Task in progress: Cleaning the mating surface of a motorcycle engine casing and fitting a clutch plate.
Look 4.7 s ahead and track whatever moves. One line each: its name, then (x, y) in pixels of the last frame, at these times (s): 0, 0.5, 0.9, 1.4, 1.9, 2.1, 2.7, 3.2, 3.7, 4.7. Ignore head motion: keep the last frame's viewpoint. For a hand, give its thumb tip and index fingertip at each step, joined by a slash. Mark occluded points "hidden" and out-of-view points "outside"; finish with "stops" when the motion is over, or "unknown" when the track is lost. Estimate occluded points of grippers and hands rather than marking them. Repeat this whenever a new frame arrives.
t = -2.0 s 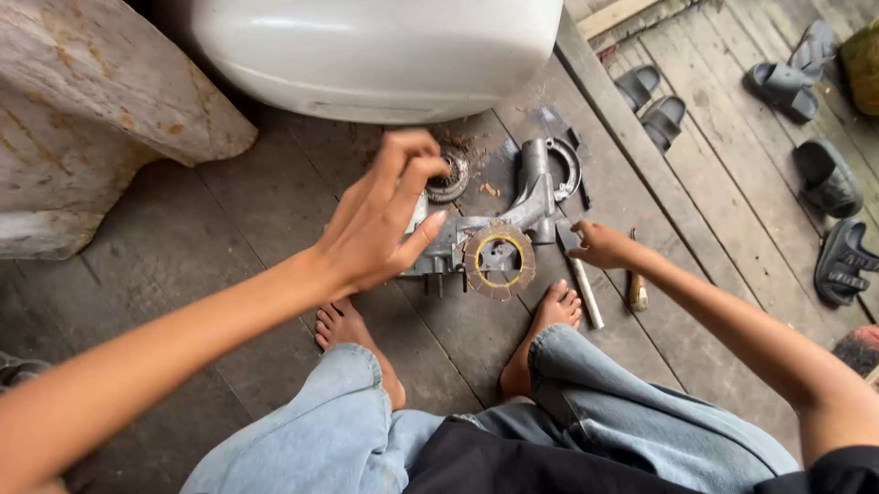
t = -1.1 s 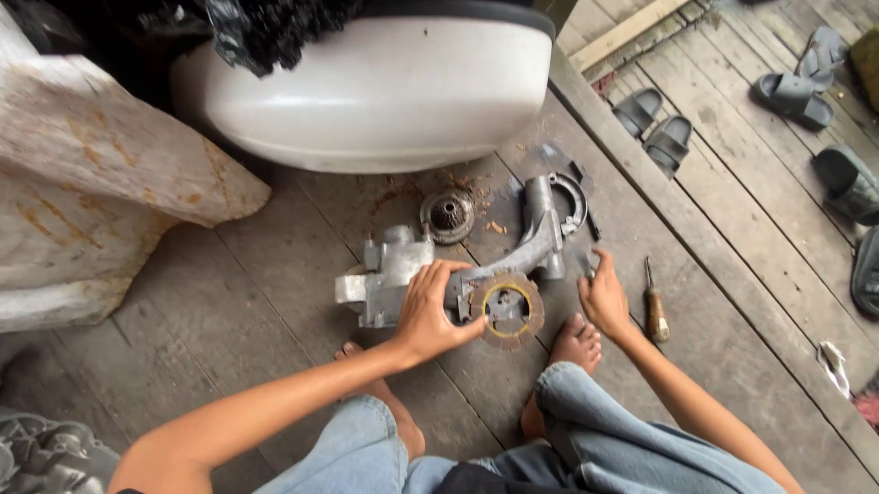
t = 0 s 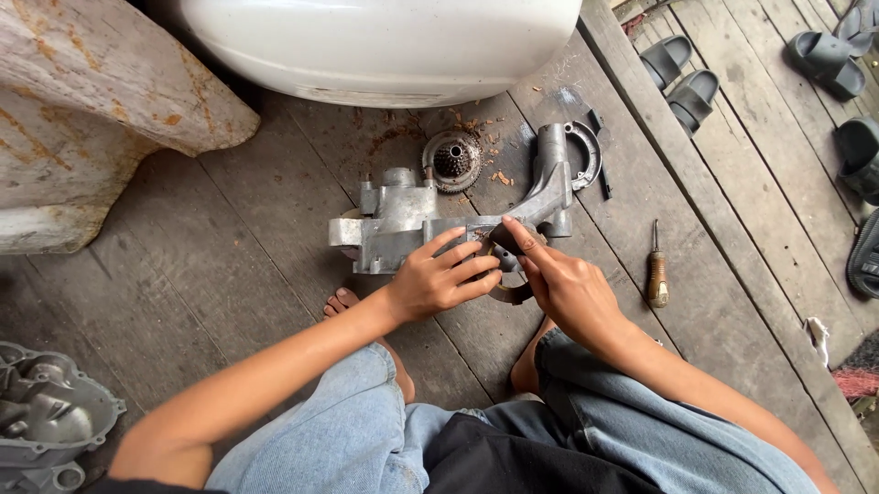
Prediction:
scraper with silver handle: (529, 251) (522, 251) (520, 250) (516, 253) (515, 254) (515, 256) (522, 276) (519, 261) (516, 270) (524, 276)
left hand: (492, 275)/(492, 278) (501, 308)/(467, 210) (470, 284)/(447, 297) (491, 272)/(503, 285) stops
right hand: (525, 264)/(502, 221) (520, 261)/(497, 217) (518, 260)/(498, 218) (517, 263)/(496, 220) (519, 267)/(500, 223) (515, 266)/(494, 221) (524, 283)/(501, 243) (521, 267)/(500, 226) (518, 271)/(499, 227) (535, 271)/(496, 228)

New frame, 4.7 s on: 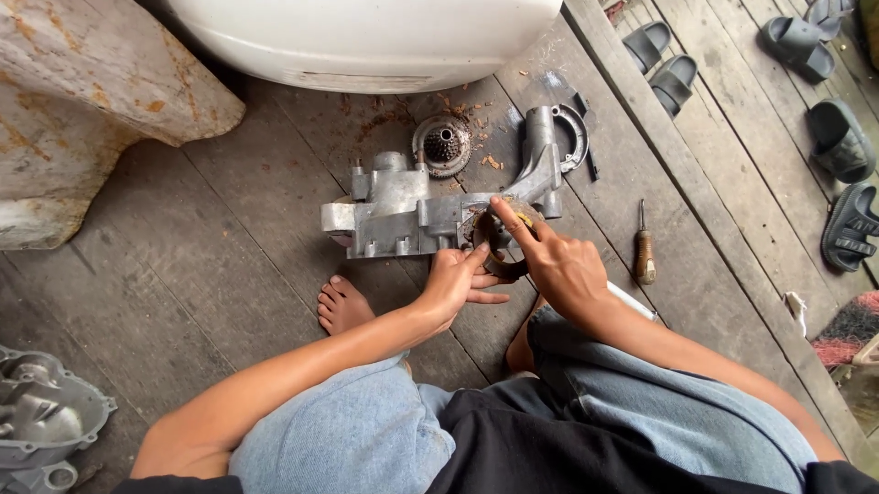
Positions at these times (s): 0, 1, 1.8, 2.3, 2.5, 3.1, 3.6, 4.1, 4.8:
left hand: (489, 240)/(503, 259) (485, 242)/(495, 256) (486, 243)/(500, 260) (484, 246)/(498, 262) (485, 246)/(499, 264) (495, 258)/(504, 273) (489, 247)/(496, 261) (493, 244)/(499, 259) (497, 243)/(507, 254)
right hand: (536, 244)/(496, 200) (519, 239)/(495, 196) (518, 234)/(493, 193) (511, 238)/(487, 190) (524, 233)/(497, 191) (519, 232)/(532, 228) (509, 230)/(527, 231) (510, 234)/(520, 222) (515, 230)/(535, 233)

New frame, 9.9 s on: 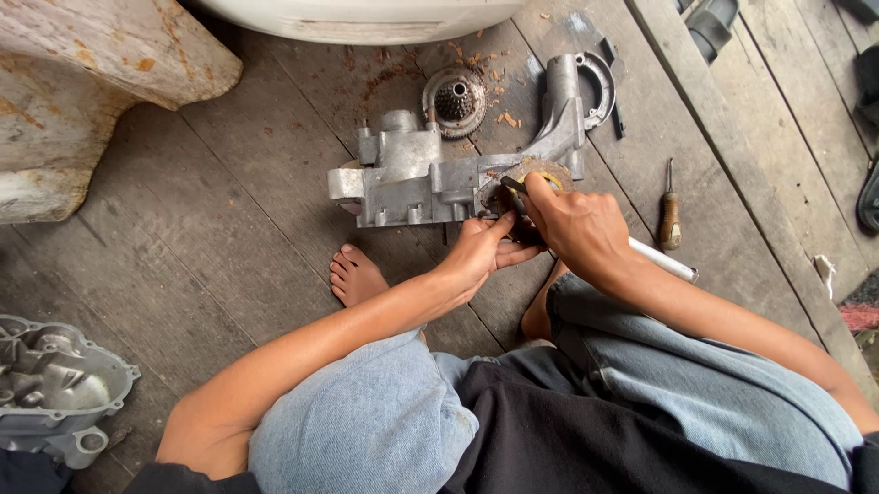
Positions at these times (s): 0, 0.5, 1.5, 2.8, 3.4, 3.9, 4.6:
brown clutch plate ring: (532, 202) (531, 201) (531, 203) (534, 202) (534, 206) (539, 202) (590, 141)
scraper with silver handle: (543, 200) (539, 200) (540, 205) (545, 201) (557, 188) (602, 177) (669, 138)
right hand: (524, 198)/(545, 203) (522, 201)/(542, 207) (525, 201)/(545, 206) (529, 199)/(548, 209) (540, 190)/(560, 189) (560, 183)/(584, 167) (630, 129)/(649, 112)

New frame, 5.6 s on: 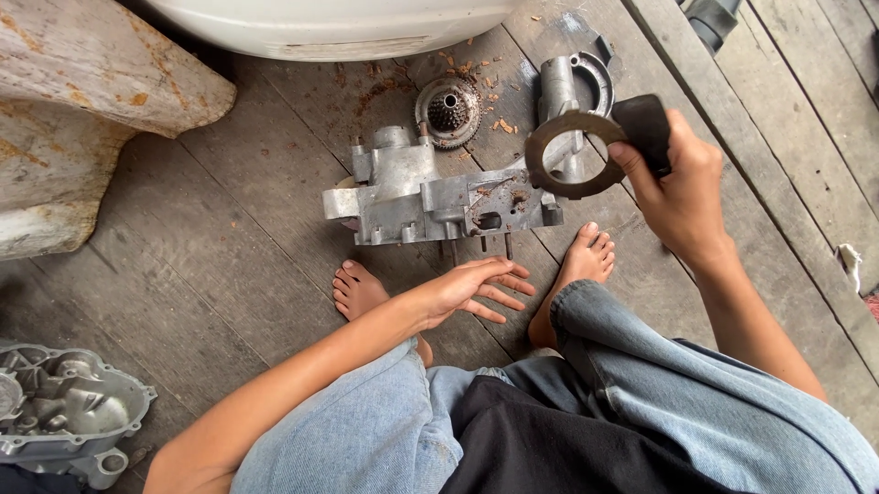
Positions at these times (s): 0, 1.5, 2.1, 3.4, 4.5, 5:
aluminium engine casing with long arm: (433, 192) (433, 192) (433, 192) (444, 178) (457, 220) (462, 224)
brown clutch plate ring: (577, 155) (578, 117) (576, 159) (575, 179) (587, 202) (595, 205)
scraper with silver handle: (655, 154) (613, 83) (626, 147) (620, 188) (620, 198) (632, 221)
left hand: (514, 263)/(527, 280) (535, 299)/(546, 300) (480, 250)/(467, 151) (481, 239)/(453, 188) (491, 328)/(490, 310) (492, 334)/(489, 319)
right hand: (614, 145)/(634, 135) (619, 134)/(632, 126) (607, 170)/(613, 161) (606, 181)/(617, 184) (619, 195)/(626, 194) (621, 207)/(642, 184)

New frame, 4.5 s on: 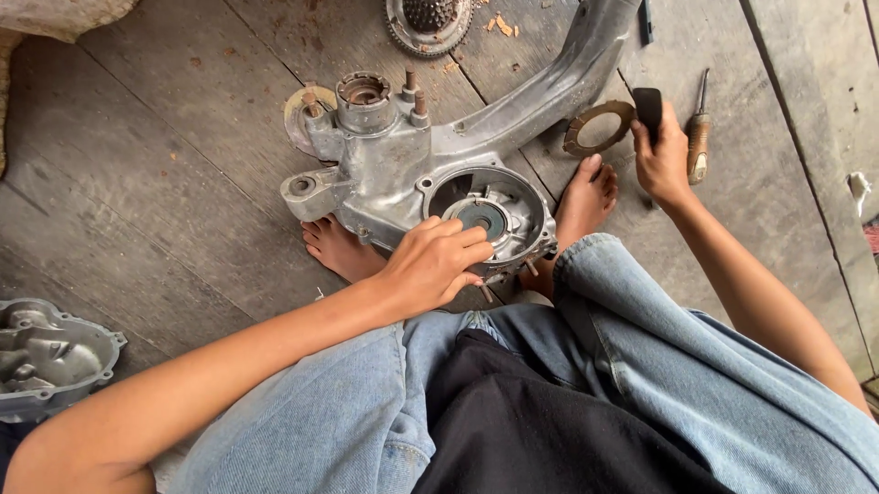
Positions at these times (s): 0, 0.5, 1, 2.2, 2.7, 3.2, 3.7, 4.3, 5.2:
aluminium engine casing with long arm: (439, 151) (449, 159) (459, 171) stops
scraper with silver handle: (651, 130) (665, 166) stops
left hand: (478, 281)/(477, 262) (479, 286)/(476, 271) (478, 295)/(482, 278) (485, 297)/(473, 283) (484, 299)/(488, 283) (479, 295)/(484, 279) stops
right hand: (634, 116)/(643, 114) (635, 131)/(665, 103) (657, 158)/(680, 137) (497, 312)/(478, 278) (509, 298)/(505, 245) (555, 268)/(542, 186) (541, 274)/(526, 212) (572, 237)/(583, 177) (553, 265)/(530, 214)

